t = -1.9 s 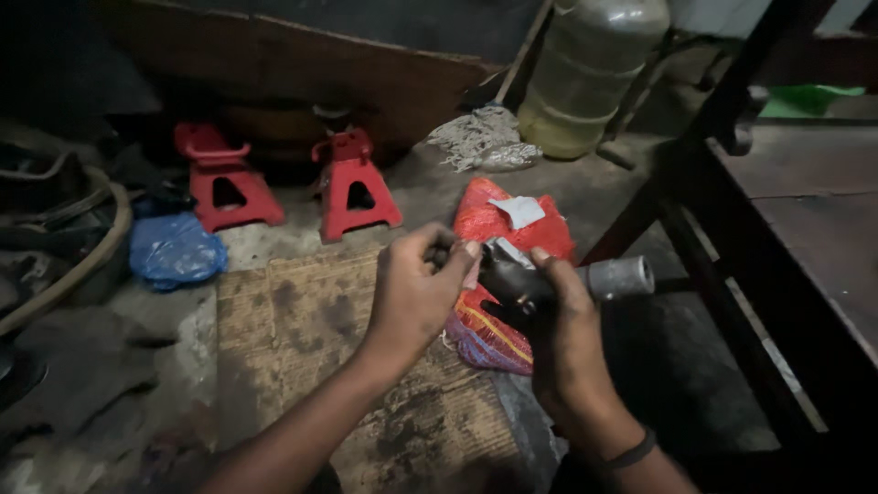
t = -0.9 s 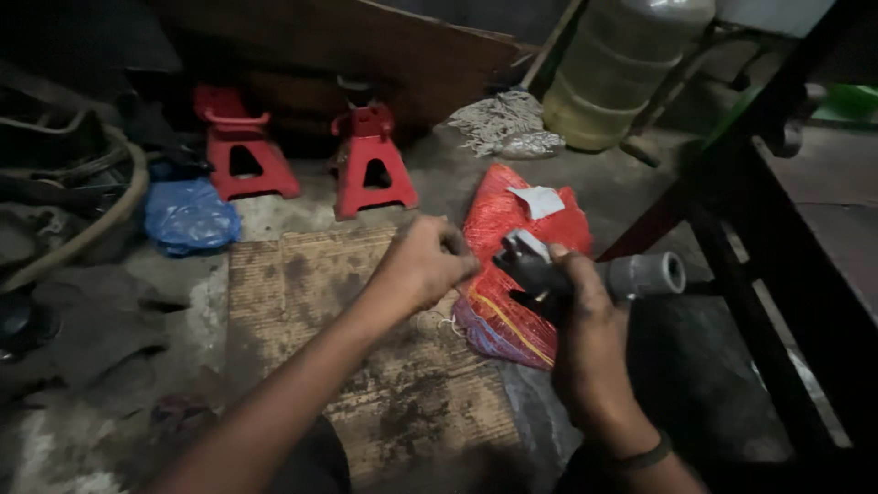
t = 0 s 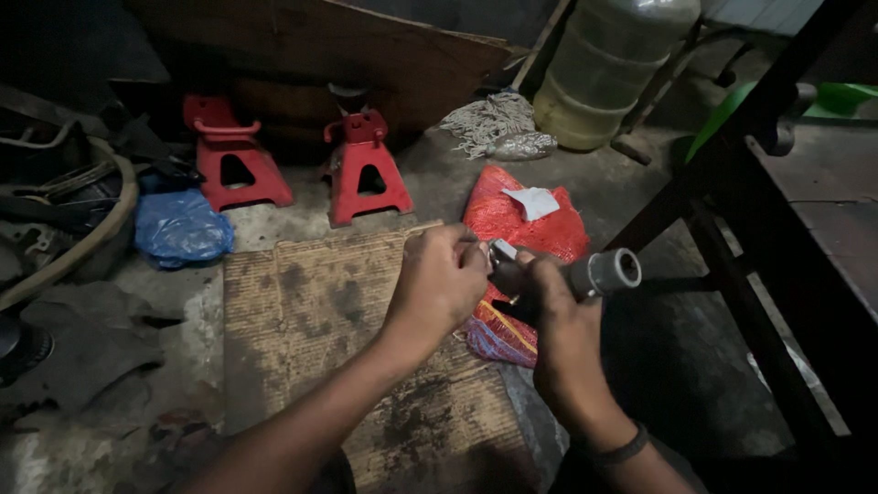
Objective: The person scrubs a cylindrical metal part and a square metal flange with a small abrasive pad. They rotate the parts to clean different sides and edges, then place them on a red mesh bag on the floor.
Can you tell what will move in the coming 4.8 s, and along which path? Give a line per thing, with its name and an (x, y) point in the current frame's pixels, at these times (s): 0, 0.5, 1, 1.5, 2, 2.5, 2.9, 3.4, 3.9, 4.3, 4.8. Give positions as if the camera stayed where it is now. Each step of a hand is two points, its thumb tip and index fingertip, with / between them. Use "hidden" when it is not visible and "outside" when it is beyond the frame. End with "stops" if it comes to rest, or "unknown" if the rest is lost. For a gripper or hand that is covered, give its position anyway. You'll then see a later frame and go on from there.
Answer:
silver metal pipe housing with flange: (565, 276) (557, 286) (546, 281) (545, 284) (563, 279) (564, 281) (570, 275) (571, 279) (543, 293) (550, 290) (550, 295)
left hand: (482, 244)/(478, 252) (483, 254)/(474, 261) (488, 263)/(474, 260) (484, 263)/(465, 269) (466, 326)/(447, 307) (489, 262)/(475, 239) (496, 271)/(481, 283) (495, 259)/(481, 274) (471, 295)/(465, 308) (486, 273)/(470, 286) (486, 284)/(467, 281)
right hand: (532, 259)/(513, 268) (518, 272)/(508, 255) (538, 260)/(516, 258) (538, 265)/(516, 264) (550, 266)/(527, 265) (561, 262)/(543, 255) (548, 256)/(536, 256) (540, 263)/(518, 252) (537, 277)/(521, 271) (540, 273)/(528, 267) (523, 287)/(499, 281)

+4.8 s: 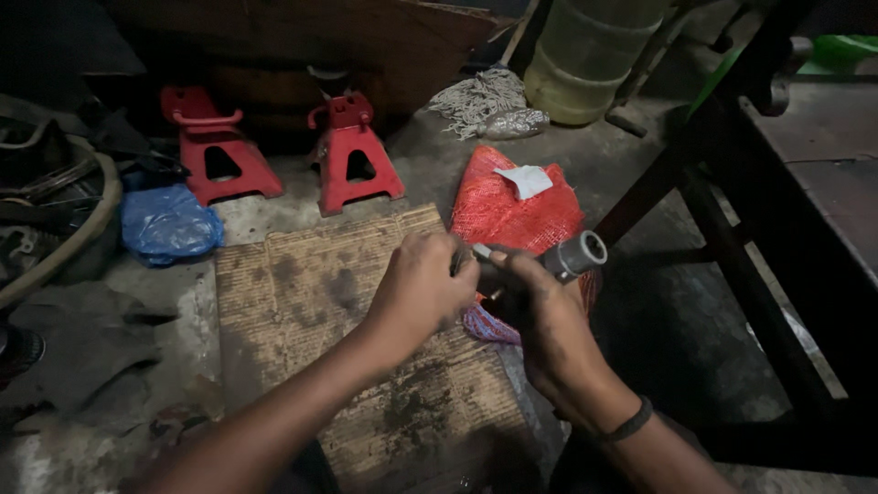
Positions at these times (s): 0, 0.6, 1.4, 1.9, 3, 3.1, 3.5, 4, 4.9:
silver metal pipe housing with flange: (540, 268) (584, 253) (540, 263) (536, 271) (542, 273) (540, 275) (541, 269) (548, 272) (535, 282)
left hand: (476, 261)/(457, 258) (425, 296)/(420, 285) (479, 250)/(471, 243) (474, 284)/(471, 275) (477, 267)/(472, 264) (469, 271)/(471, 277) (461, 251)/(453, 259) (483, 260)/(475, 256) (449, 282)/(453, 266)
right hand: (512, 260)/(488, 256) (598, 227)/(571, 227) (535, 233)/(510, 244) (520, 255)/(499, 256) (520, 264)/(501, 255) (521, 264)/(496, 254) (521, 255)/(501, 247) (516, 264)/(496, 247) (557, 252)/(530, 256)

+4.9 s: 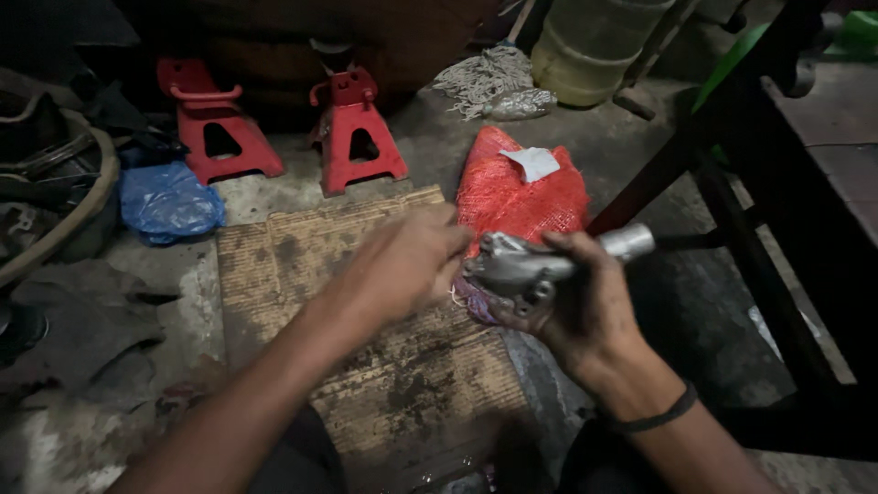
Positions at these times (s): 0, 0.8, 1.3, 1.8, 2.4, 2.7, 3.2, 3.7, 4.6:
silver metal pipe housing with flange: (543, 265) (562, 258) (567, 258) (556, 261) (545, 263) (553, 263) (542, 257) (532, 258) (545, 251)
left hand: (456, 263)/(460, 247) (485, 261)/(486, 246) (495, 267)/(499, 256) (486, 245)/(489, 239) (430, 222)/(436, 210) (499, 268)/(496, 259) (480, 259)/(482, 262) (413, 183)/(399, 181) (480, 247)/(468, 242)
right hand: (567, 234)/(539, 239) (568, 216)/(533, 229) (580, 214)/(547, 218) (566, 224)/(542, 236) (568, 228)/(542, 235) (564, 221)/(524, 230) (545, 211)/(501, 236) (555, 227)/(545, 243) (568, 226)/(531, 231)

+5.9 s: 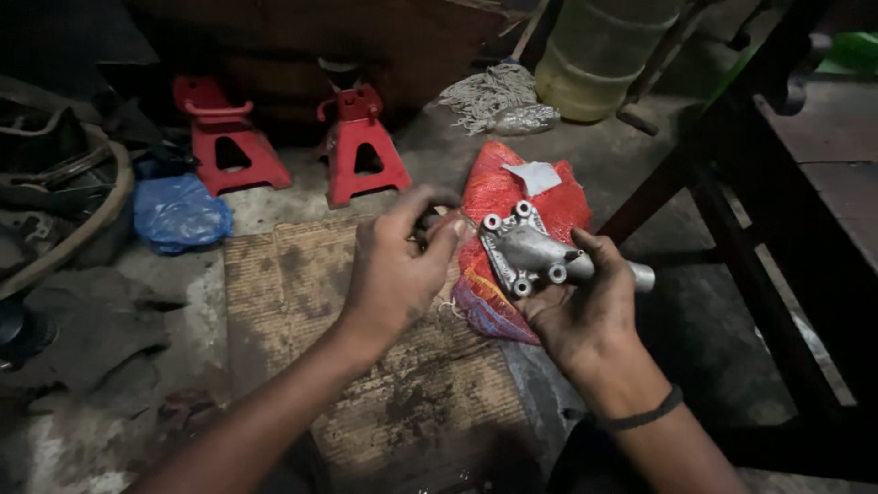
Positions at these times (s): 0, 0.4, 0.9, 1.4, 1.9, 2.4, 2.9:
silver metal pipe housing with flange: (549, 255) (549, 257) (532, 250) (521, 251) (514, 253) stops
small reddish-brown abrasive pad: (457, 228) (480, 262) (470, 244) (471, 266) (460, 261) (455, 250) (453, 250)
left hand: (462, 221)/(455, 203) (493, 247)/(485, 251) (471, 237)/(466, 236) (474, 259)/(466, 248) (461, 252)/(453, 244) (452, 239)/(444, 235) (454, 238)/(454, 237)
right hand: (578, 231)/(544, 232) (573, 232)/(542, 233) (556, 229)/(529, 233) (541, 231)/(521, 233) (532, 228)/(518, 238) (533, 228)/(510, 229) (532, 228)/(516, 237)

